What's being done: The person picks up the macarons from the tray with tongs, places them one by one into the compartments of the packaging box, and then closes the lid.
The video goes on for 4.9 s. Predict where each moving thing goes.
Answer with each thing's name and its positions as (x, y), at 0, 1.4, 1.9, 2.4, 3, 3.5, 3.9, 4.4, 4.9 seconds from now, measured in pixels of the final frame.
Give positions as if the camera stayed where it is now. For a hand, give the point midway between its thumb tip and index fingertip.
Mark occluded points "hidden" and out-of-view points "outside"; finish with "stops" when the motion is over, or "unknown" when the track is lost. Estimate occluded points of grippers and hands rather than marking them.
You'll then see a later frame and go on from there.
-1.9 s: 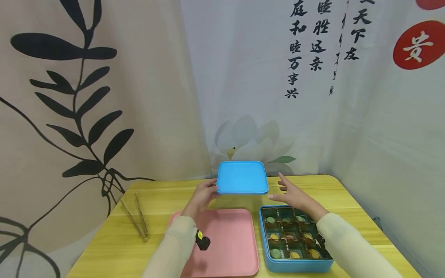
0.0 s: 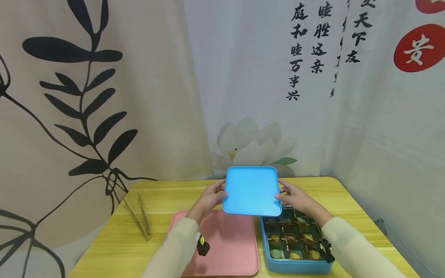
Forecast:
blue square box lid: (252, 191) (254, 187) (255, 184) (254, 181) (255, 180) (256, 179) (257, 182) (259, 186) (262, 188)
left hand: (223, 186) (226, 182) (227, 179) (226, 178) (227, 179) (229, 180) (231, 181) (233, 183) (234, 186)
right hand: (271, 187) (274, 182) (275, 179) (274, 178) (275, 177) (276, 177) (276, 179) (280, 181) (284, 183)

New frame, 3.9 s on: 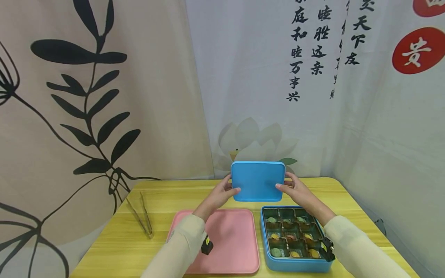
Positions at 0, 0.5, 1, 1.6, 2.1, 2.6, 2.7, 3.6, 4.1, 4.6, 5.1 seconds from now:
blue square box lid: (258, 181) (260, 185) (263, 187) (264, 188) (266, 187) (270, 187) (271, 188) (275, 193) (279, 200) (284, 208) (289, 216)
left hand: (232, 180) (234, 183) (235, 185) (235, 186) (236, 185) (241, 188) (241, 188) (247, 198) (250, 207) (256, 215) (261, 224)
right hand: (276, 178) (280, 180) (284, 182) (285, 185) (286, 185) (290, 188) (291, 190) (298, 201) (303, 207) (308, 217) (314, 226)

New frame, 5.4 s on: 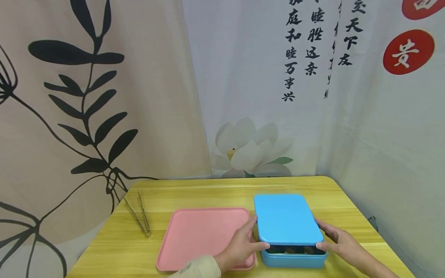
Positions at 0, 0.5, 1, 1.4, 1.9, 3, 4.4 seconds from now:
blue square box lid: (286, 219) (290, 226) (290, 228) (289, 229) (289, 228) (289, 228) hidden
left hand: (259, 227) (262, 235) (263, 236) (263, 238) (261, 234) (261, 217) unknown
right hand: (311, 229) (315, 236) (315, 238) (315, 239) (314, 238) (301, 215) unknown

